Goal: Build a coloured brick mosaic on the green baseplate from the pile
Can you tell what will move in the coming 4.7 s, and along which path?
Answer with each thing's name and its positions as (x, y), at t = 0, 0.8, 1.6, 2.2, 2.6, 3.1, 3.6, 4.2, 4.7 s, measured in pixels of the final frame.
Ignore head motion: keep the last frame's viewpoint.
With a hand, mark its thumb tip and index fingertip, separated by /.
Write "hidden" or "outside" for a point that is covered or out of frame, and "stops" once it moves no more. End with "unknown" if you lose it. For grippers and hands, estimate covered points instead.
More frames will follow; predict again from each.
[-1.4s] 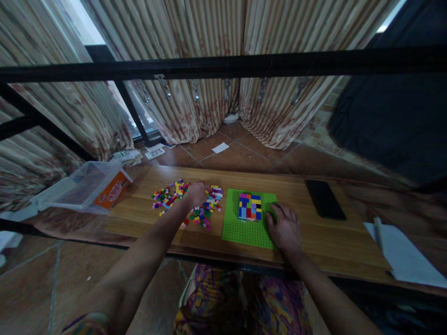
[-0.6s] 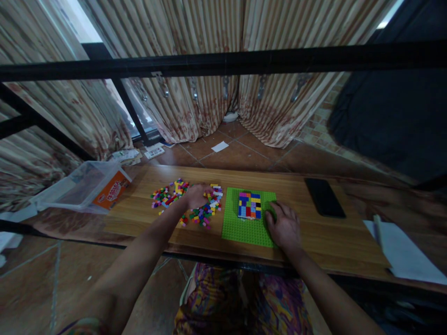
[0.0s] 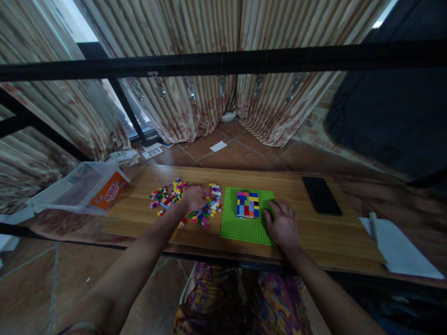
left hand: (204, 200)/(208, 199) (245, 211)/(248, 212) (257, 210)/(257, 213) (258, 213)/(256, 216) (228, 193)/(230, 186) (220, 191)/(220, 190) (206, 195)/(208, 195) (191, 194)/(200, 193) (187, 201)/(194, 199)

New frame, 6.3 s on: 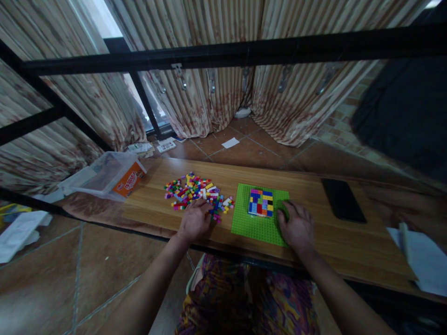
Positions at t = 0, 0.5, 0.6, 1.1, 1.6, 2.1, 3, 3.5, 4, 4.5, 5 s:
small green brick: hidden hidden (219, 204) (255, 204) hidden hidden hidden hidden (260, 201) stops
left hand: (208, 213)/(213, 210) (213, 208)/(216, 208) (219, 207)/(222, 206) (256, 207)/(260, 208) (265, 207)/(265, 205) (260, 205)/(263, 205) (264, 208)/(264, 210) (256, 213)/(260, 210) (192, 214)/(195, 210) (189, 206)/(191, 203) (191, 204)/(192, 203)

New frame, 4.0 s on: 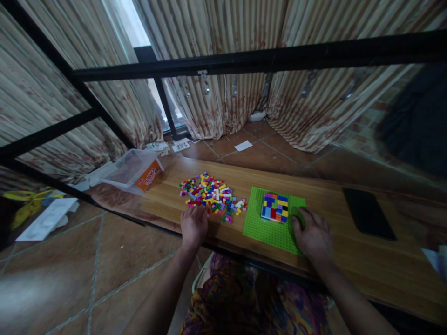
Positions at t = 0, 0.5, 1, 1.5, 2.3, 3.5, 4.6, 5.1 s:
small red brick: hidden hidden hidden (240, 209) (277, 205) hidden hidden hidden
left hand: (205, 212)/(208, 209) (202, 204)/(204, 201) (204, 203)/(205, 202) (250, 209)/(249, 208) (279, 208)/(278, 212) (277, 208)/(280, 208) (285, 230)/(282, 208) (231, 224)/(231, 215)

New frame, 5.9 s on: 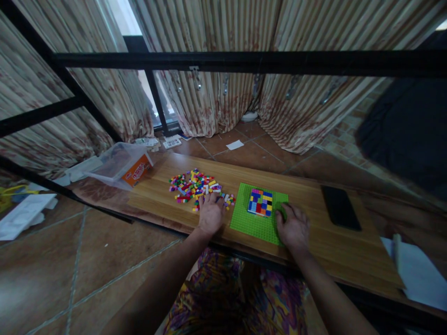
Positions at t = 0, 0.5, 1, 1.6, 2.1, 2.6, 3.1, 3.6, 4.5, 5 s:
small magenta brick: hidden hidden hidden (218, 201) hidden hidden hidden (239, 202) (251, 201) (257, 200)
left hand: (225, 205)/(225, 204) (225, 205)/(224, 203) (221, 206)/(225, 203) (224, 202)/(223, 202) (224, 203)/(228, 203) (221, 203)/(226, 199) (225, 203)/(228, 203) (240, 204)/(245, 201) (259, 202)/(262, 204) (256, 204)/(259, 204)

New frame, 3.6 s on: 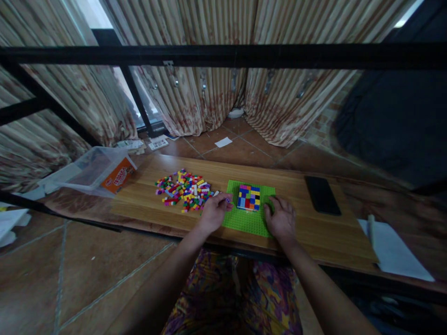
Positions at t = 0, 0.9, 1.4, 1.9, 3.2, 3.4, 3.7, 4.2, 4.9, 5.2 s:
small magenta brick: (228, 200) (239, 197) (246, 196) (247, 200) (246, 196) hidden hidden hidden hidden hidden
left hand: (229, 201)/(234, 198) (248, 198)/(251, 200) (244, 200)/(248, 200) (248, 204)/(247, 201) (245, 199)/(250, 198) (245, 200)/(248, 199) (249, 203)/(249, 201) (238, 200)/(240, 201) (218, 206)/(221, 206) (213, 210)/(215, 210)

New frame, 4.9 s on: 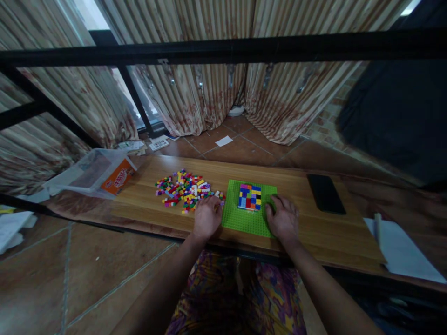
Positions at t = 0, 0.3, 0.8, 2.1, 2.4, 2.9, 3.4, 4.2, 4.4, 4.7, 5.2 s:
small dark red brick: hidden hidden hidden hidden hidden hidden (231, 199) (243, 197) hidden hidden hidden
left hand: (219, 206)/(222, 207) (213, 211)/(216, 210) (210, 211)/(211, 211) (184, 190)/(187, 184) (191, 186)/(193, 183) (192, 184)/(195, 184) (233, 201)/(237, 200) (245, 199)/(247, 198) stops

